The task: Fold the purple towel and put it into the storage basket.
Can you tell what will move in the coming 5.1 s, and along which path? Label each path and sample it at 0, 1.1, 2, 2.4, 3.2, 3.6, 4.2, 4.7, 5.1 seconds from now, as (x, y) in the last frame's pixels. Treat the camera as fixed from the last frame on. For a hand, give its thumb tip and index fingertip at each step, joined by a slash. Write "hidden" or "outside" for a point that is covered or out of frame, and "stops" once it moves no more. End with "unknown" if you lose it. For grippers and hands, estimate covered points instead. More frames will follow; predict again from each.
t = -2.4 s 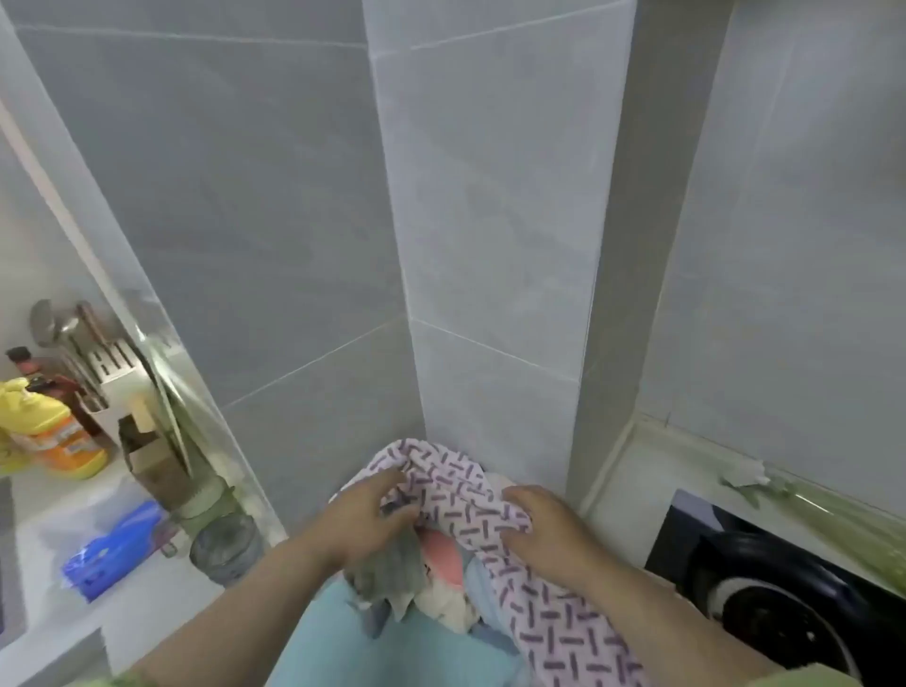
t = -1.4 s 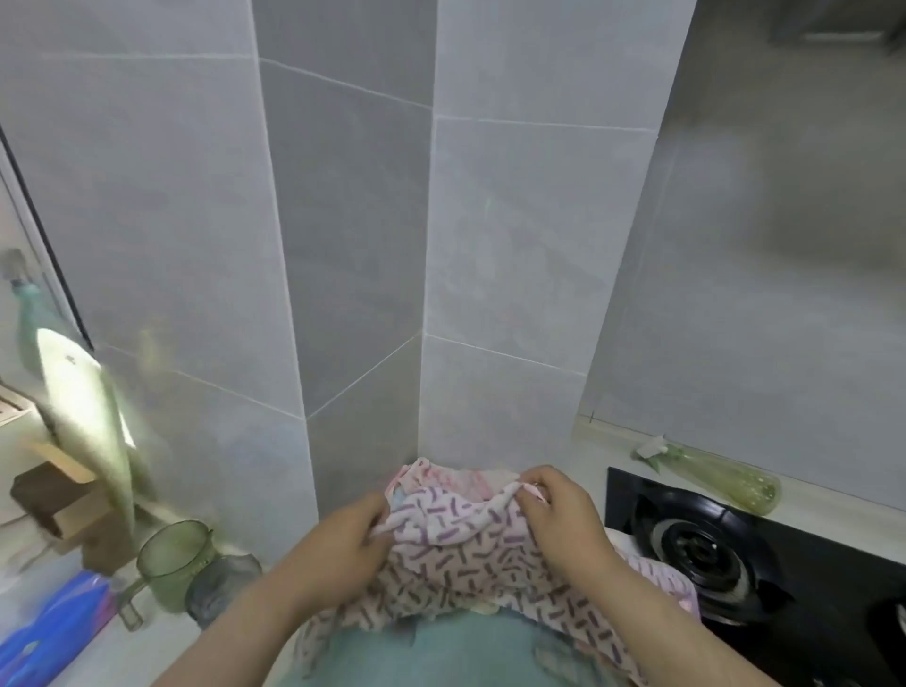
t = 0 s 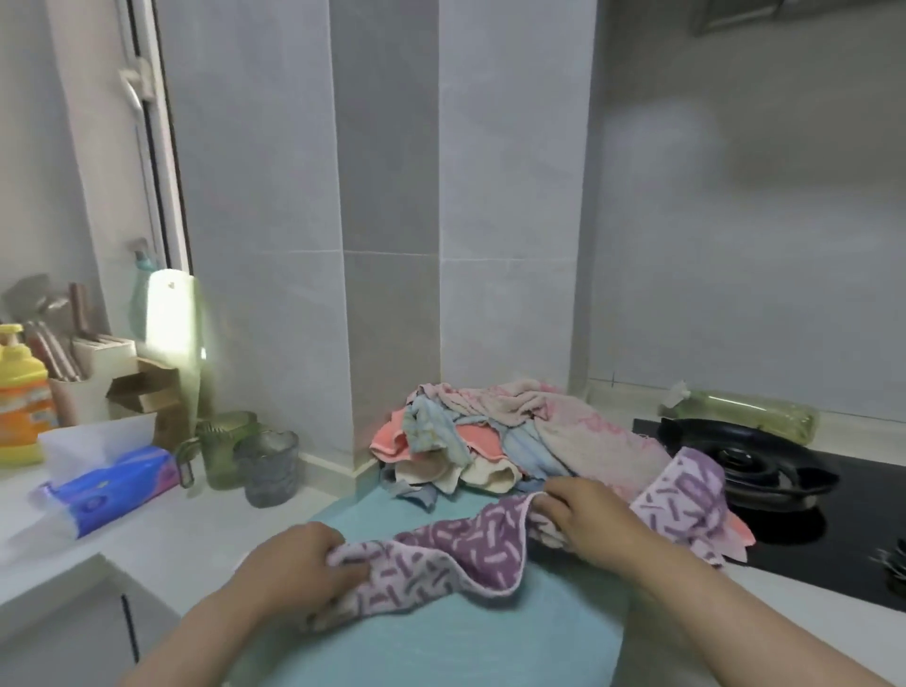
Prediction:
purple patterned towel: (495, 550) (468, 527) (429, 543) (410, 567) (404, 552) (396, 582) (395, 589) (417, 568) (387, 519)
left hand: (369, 564)/(333, 579) (346, 570)/(330, 555) (379, 536)/(375, 535) (397, 568)/(406, 553) (378, 557)/(390, 549) (385, 555)/(400, 536) (399, 545)/(403, 535) (340, 491)/(367, 492) (289, 345)/(299, 363)
right hand: (533, 496)/(544, 522) (557, 598)/(574, 589) (483, 560)/(473, 550) (462, 536)/(424, 551) (420, 578)/(422, 577) (389, 520)/(403, 533) (389, 529)/(409, 545) (455, 520)/(471, 524) (506, 543)/(516, 531)

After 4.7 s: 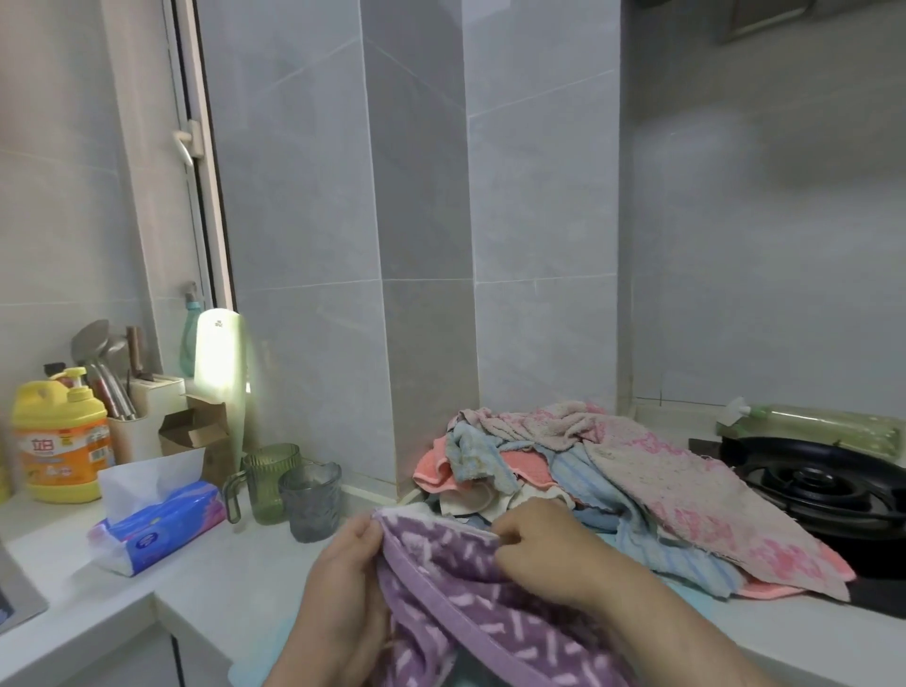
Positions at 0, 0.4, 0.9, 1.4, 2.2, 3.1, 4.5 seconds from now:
purple patterned towel: (474, 609) (443, 555) (469, 533) (506, 493) (489, 570) (491, 617) outside
left hand: (388, 524)/(416, 525) (336, 373)/(348, 390) (281, 350)/(322, 362) (274, 300)/(296, 278) (270, 405)/(291, 421) (384, 543)/(371, 505) outside
right hand: (511, 554)/(529, 558) (570, 579)/(581, 566) (652, 441)/(671, 466) (730, 344)/(753, 342) (699, 404)/(701, 411) (594, 539)/(577, 513) outside

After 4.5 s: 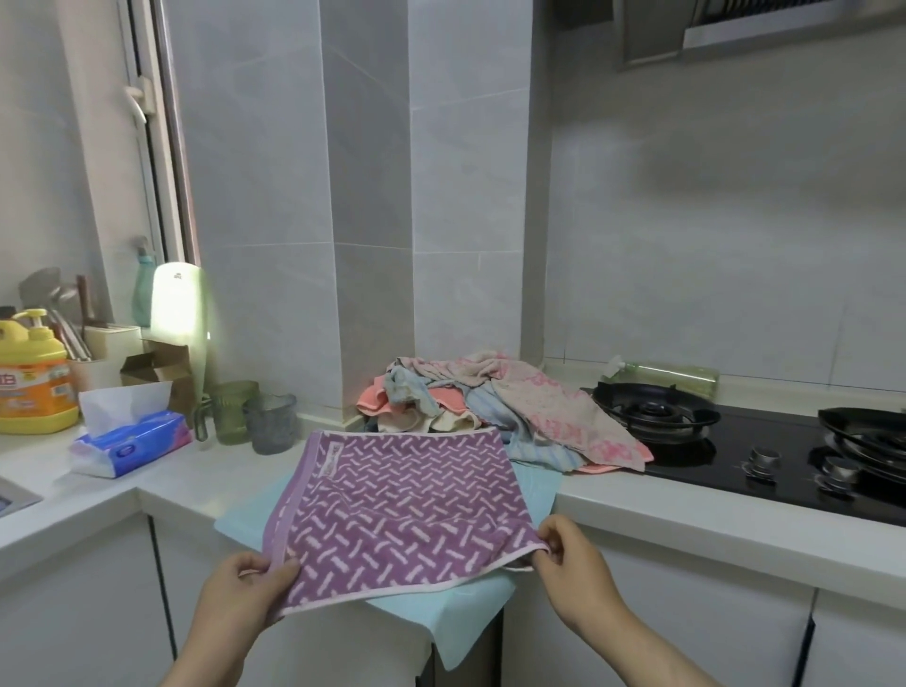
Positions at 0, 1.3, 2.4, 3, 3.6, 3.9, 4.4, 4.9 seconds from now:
purple patterned towel: (406, 510) (408, 506) (399, 514) (398, 527) (396, 514) stops
left hand: (299, 567)/(276, 576) (261, 563)/(267, 559) (240, 599)/(258, 574) (248, 532)/(255, 540) (291, 481)/(296, 493) (299, 470)/(289, 487) (300, 463)/(291, 478) (312, 456)/(299, 468)
right hand: (534, 550)/(540, 554) (559, 573)/(539, 569) (559, 545)/(543, 548) (558, 502)/(546, 514) (491, 442)/(507, 454) (487, 447)/(496, 459) (487, 450)/(499, 458) (484, 438)/(491, 442)

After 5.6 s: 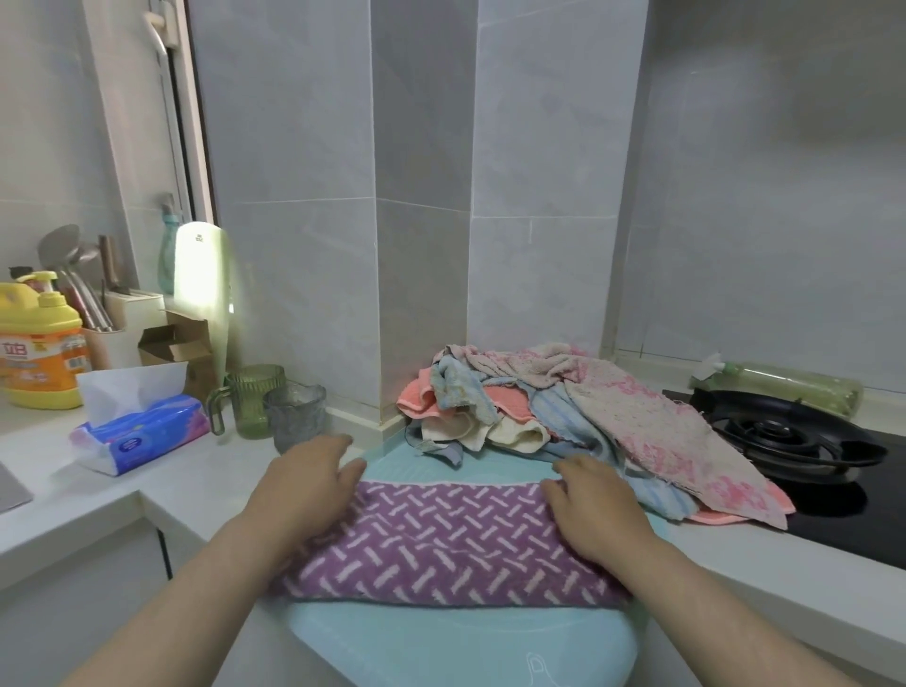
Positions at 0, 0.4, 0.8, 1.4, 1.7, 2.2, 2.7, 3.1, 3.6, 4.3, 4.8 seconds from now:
purple patterned towel: (450, 543) (447, 546) (450, 548) (447, 551) (448, 550) (448, 551) (447, 553) (458, 548) (496, 561) (456, 558) (411, 567)
left hand: (362, 450)/(351, 430) (434, 555)/(409, 493) (314, 556)/(280, 533) (274, 583)/(278, 596) (293, 560)/(286, 586) (285, 591)/(281, 599) (292, 583)/(277, 590) (306, 532)/(305, 518) (429, 504)/(435, 465) (427, 486)/(439, 501) (380, 516)/(397, 524)
right hand: (545, 473)/(552, 468) (488, 536)/(498, 495) (601, 560)/(609, 583) (607, 580)/(607, 592) (599, 570)/(605, 581) (607, 580)/(613, 588) (581, 532)/(580, 539) (585, 521)/(580, 527) (625, 551)/(612, 551) (510, 435)/(504, 429) (425, 495)/(415, 479)

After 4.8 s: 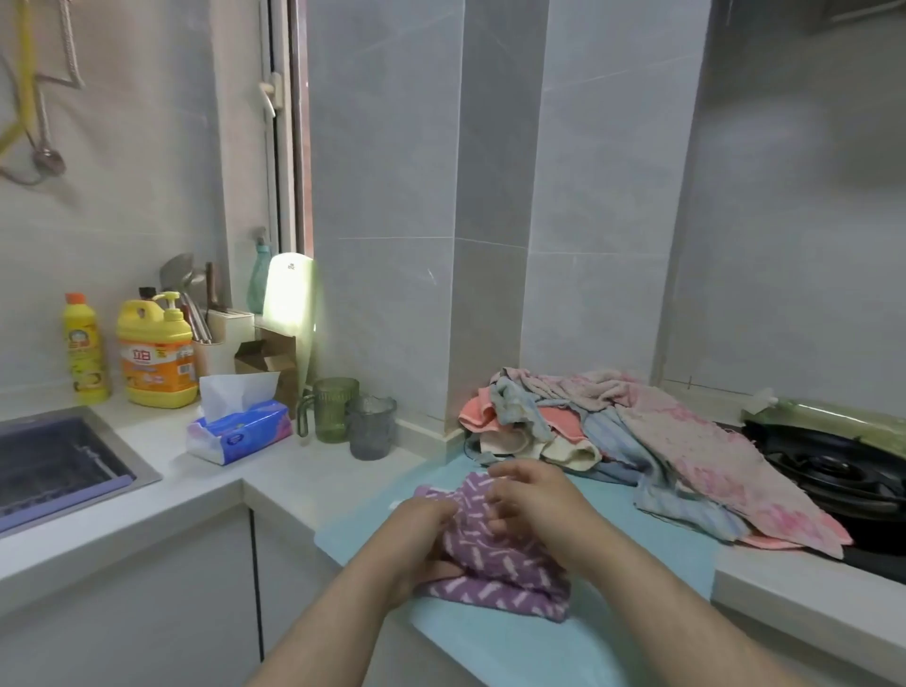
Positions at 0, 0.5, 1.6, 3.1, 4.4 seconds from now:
purple patterned towel: (484, 555) (487, 534) (458, 537) (486, 530) (481, 538)
left hand: (458, 509)/(470, 518) (446, 520)/(453, 481) (420, 499)/(415, 505) (494, 532)/(478, 484) (467, 509)/(458, 475)
right hand: (496, 493)/(487, 479) (523, 580)/(518, 520) (520, 584)/(486, 533) (502, 482)/(490, 477) (498, 493)/(496, 480)

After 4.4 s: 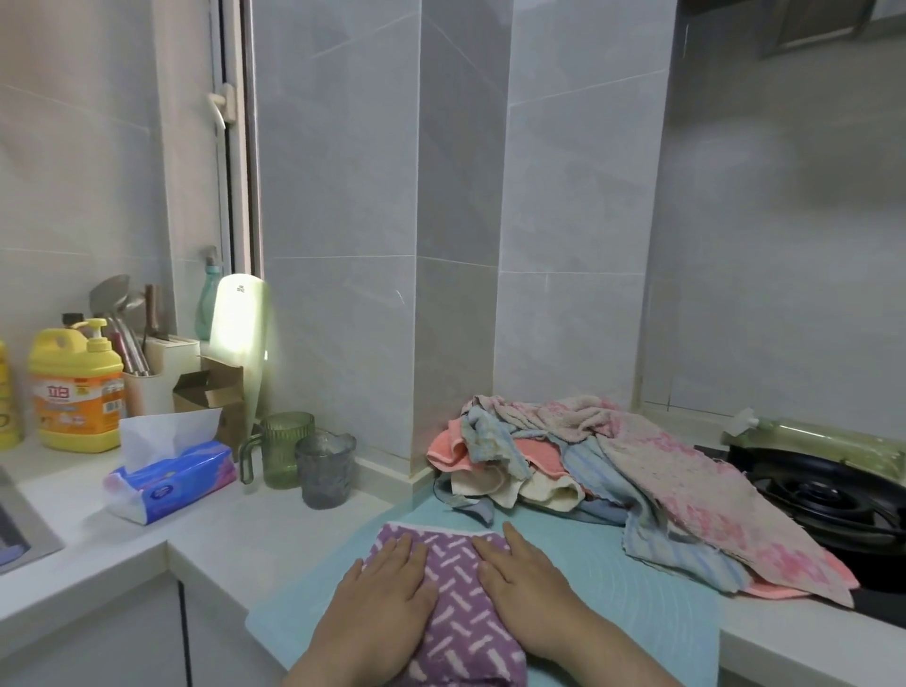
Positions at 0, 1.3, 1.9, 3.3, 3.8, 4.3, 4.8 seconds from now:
purple patterned towel: (453, 606) (513, 596) (481, 601) (488, 625) (491, 641) (491, 649) (515, 650)
left hand: (435, 572)/(426, 528) (469, 565)/(481, 511) (437, 592)/(439, 566) (428, 603)/(429, 537) (415, 630)/(427, 591) (397, 660)/(409, 650) (494, 588)/(487, 594)
right hand: (471, 550)/(470, 531) (525, 469)/(493, 430) (528, 607)/(527, 582) (545, 601)/(542, 553) (565, 627)/(551, 600) (578, 668)/(577, 664) (568, 639)/(569, 660)

